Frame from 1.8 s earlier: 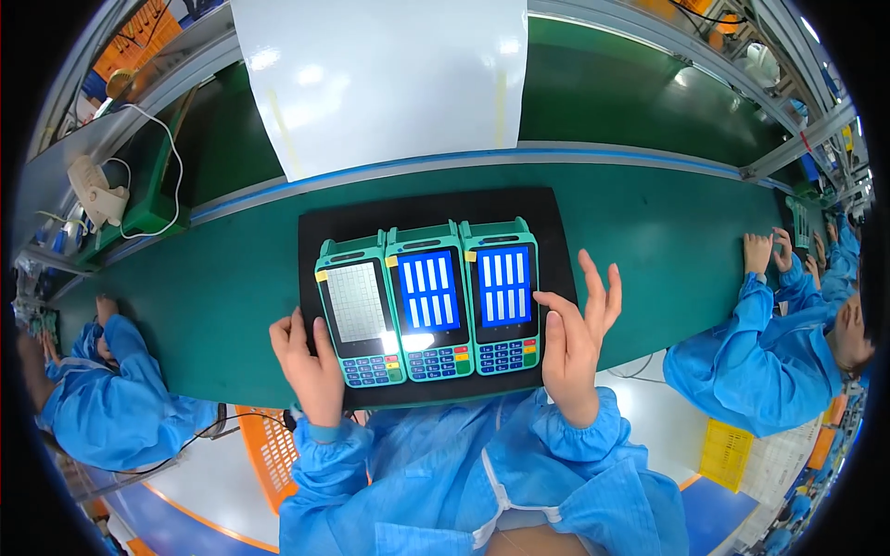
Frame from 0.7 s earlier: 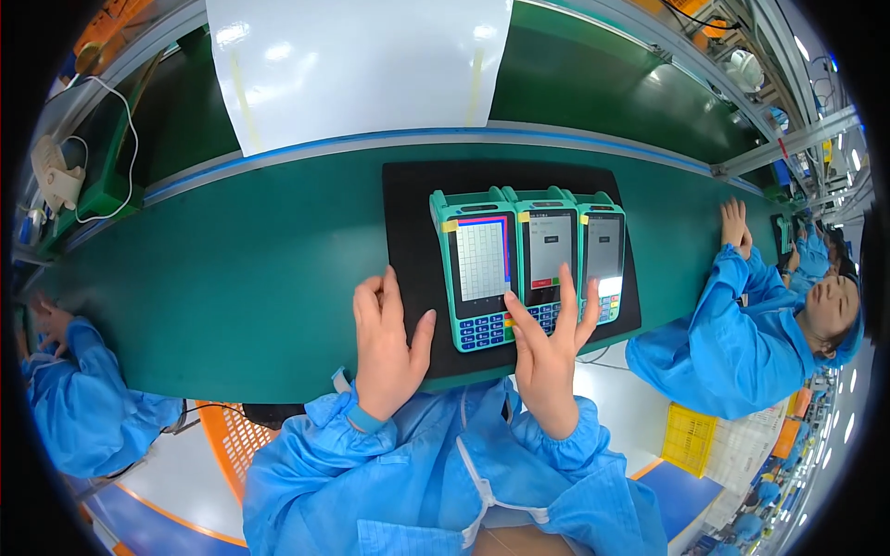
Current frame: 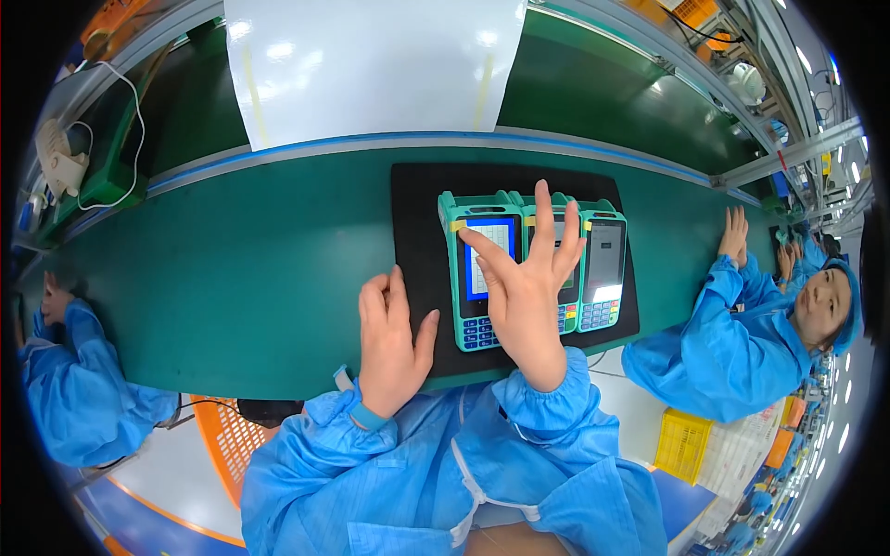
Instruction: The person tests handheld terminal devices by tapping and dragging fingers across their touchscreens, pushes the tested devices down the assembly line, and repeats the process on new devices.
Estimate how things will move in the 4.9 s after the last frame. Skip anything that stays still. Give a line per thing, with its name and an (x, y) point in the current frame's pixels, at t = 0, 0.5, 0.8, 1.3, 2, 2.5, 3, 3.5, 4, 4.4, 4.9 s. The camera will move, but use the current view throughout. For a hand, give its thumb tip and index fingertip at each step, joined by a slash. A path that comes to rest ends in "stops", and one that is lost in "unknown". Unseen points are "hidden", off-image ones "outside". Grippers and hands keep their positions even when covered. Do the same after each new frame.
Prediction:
right hand: (490, 260)/(465, 238) (492, 259)/(471, 235) (500, 309)/(474, 287) (505, 276)/(486, 251) (515, 282)/(496, 259) (512, 291)/(496, 268) (498, 296)/(478, 273) (515, 316)/(498, 293) (407, 344)/(381, 303) (482, 282)/(463, 239) (588, 228)/(587, 213)

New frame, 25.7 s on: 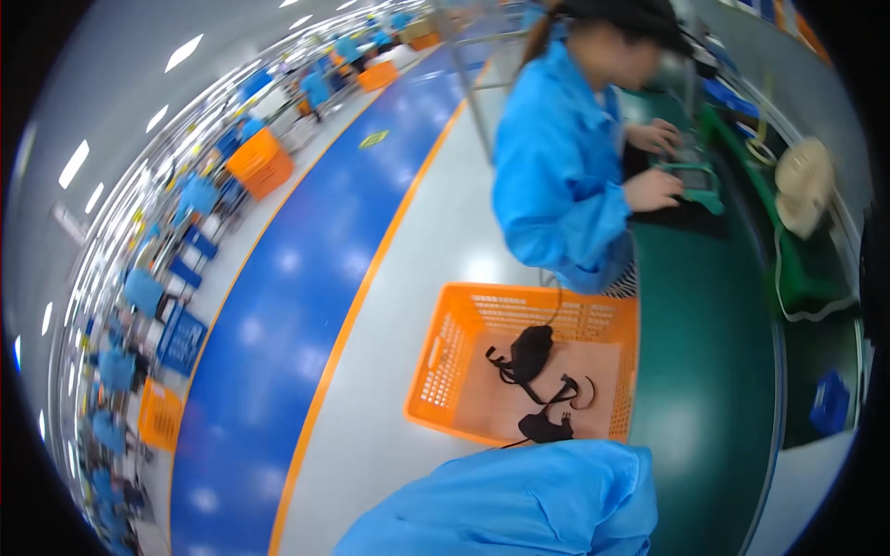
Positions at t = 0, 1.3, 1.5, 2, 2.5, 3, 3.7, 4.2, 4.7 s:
black foam mat: (677, 192) (677, 192) (677, 192) (695, 350) (704, 366) (703, 376) (716, 384) stops
green handheld payment terminal: (714, 189) (714, 189) (714, 189) (725, 264) (730, 266) (728, 299) (741, 295) stops
green handheld payment terminal: (728, 221) (728, 221) (728, 221) (737, 306) (744, 300) (743, 324) (751, 330) (749, 339) (749, 339)
green handheld payment terminal: (687, 186) (687, 186) (687, 186) (729, 378) (742, 374) (742, 389) (753, 379) (750, 389) (750, 389)
left hand: outside/(629, 552) (640, 506)/(641, 500) (635, 539)/(637, 534) outside (699, 322)/(706, 322) (777, 299)/(776, 329) (756, 290)/(775, 302) (692, 357)/(714, 364) (687, 332)/(720, 303)
right hand: outside (648, 541)/(644, 539) (690, 501)/(689, 489) (716, 443)/(705, 448) (719, 465)/(713, 465) (723, 484)/(732, 492) (719, 419)/(743, 441) (715, 428)/(743, 448) (717, 438)/(742, 453)

